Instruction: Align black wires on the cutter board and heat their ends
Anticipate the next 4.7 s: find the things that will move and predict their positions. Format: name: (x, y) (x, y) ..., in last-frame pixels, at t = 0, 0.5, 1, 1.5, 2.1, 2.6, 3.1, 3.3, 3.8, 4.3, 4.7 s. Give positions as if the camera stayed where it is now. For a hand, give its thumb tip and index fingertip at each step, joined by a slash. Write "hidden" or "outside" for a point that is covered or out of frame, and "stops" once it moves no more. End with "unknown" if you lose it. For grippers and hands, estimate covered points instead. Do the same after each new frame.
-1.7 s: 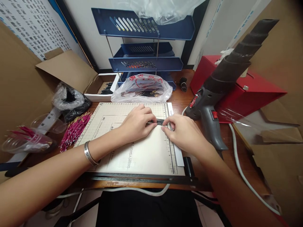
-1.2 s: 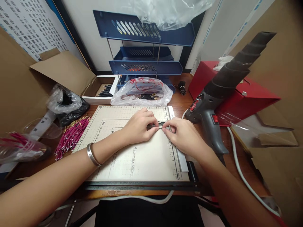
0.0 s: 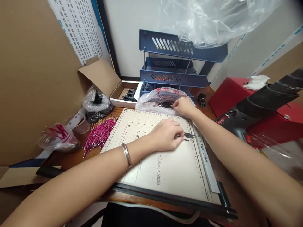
left hand: (180, 137)/(179, 140) (181, 137)/(180, 140) (180, 138)/(179, 140) (182, 137)/(181, 140) (182, 137)/(181, 140) (180, 136)/(180, 138) (181, 134)/(178, 136) (183, 135)/(178, 136) (181, 137)/(185, 130) (182, 140)/(187, 131) (184, 139)/(186, 128)
right hand: (177, 107)/(173, 108) (173, 107)/(171, 108) (93, 125)/(90, 126) (75, 129)/(67, 133) unknown

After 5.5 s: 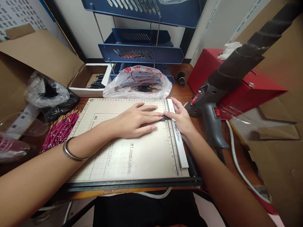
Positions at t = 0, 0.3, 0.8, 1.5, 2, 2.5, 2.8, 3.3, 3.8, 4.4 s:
left hand: (156, 127)/(164, 118) (156, 126)/(164, 120) (155, 124)/(159, 125) (156, 127)/(165, 119) (156, 127)/(164, 121) stops
right hand: (164, 111)/(168, 96) (167, 112)/(169, 97) (168, 118)/(166, 97) (163, 117)/(168, 95) (168, 114)/(167, 96) (168, 122)/(168, 94) (168, 120)/(166, 97) (186, 111)/(182, 104) (191, 186)/(196, 160) (185, 184)/(187, 153)

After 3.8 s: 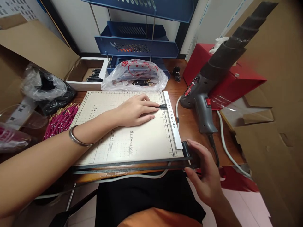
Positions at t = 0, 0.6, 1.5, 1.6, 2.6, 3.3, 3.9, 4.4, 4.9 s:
bunch of black wires: (161, 107) (162, 106) (161, 108) (161, 108) (159, 107) (161, 106) (159, 105) (155, 106) (158, 107)
left hand: (154, 117)/(161, 113) (154, 116)/(160, 113) (154, 115)/(160, 113) (154, 115)/(160, 113) (152, 116)/(159, 110) (152, 116)/(159, 109) (152, 114)/(160, 108) (160, 92)/(154, 99) (159, 102)/(155, 105)
right hand: (185, 165)/(189, 144) (179, 165)/(182, 139) (184, 128)/(192, 107) (179, 115)/(185, 99) (162, 106)/(161, 91) (163, 102)/(163, 90) (162, 105)/(163, 89) (164, 104)/(164, 89) (164, 102)/(163, 88)

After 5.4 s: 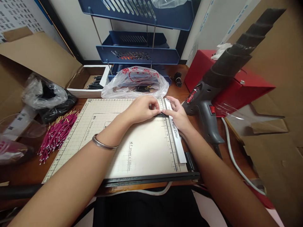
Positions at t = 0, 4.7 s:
right hand: (161, 110)/(166, 97) (169, 102)/(168, 104)

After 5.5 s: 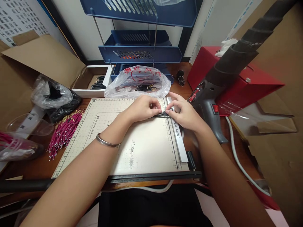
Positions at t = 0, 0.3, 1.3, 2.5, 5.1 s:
left hand: (160, 111)/(160, 113) (161, 111)/(162, 111) (165, 107)/(164, 110) (169, 105)/(163, 111) (159, 111)/(163, 110)
right hand: (166, 112)/(166, 113) (165, 109)/(164, 110) (164, 106)/(164, 105) (165, 106)/(166, 105) unknown

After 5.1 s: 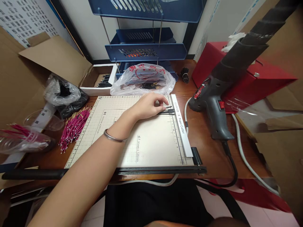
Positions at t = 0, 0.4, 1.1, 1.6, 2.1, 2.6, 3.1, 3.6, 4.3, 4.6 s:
left hand: (164, 108)/(167, 107) (165, 110)/(168, 107) (168, 109)/(169, 107) (167, 105)/(170, 102) (163, 108)/(170, 103) (167, 110)/(170, 102) (170, 109)/(171, 102) (165, 108)/(170, 99) (167, 110)/(171, 95) (167, 110)/(170, 95)

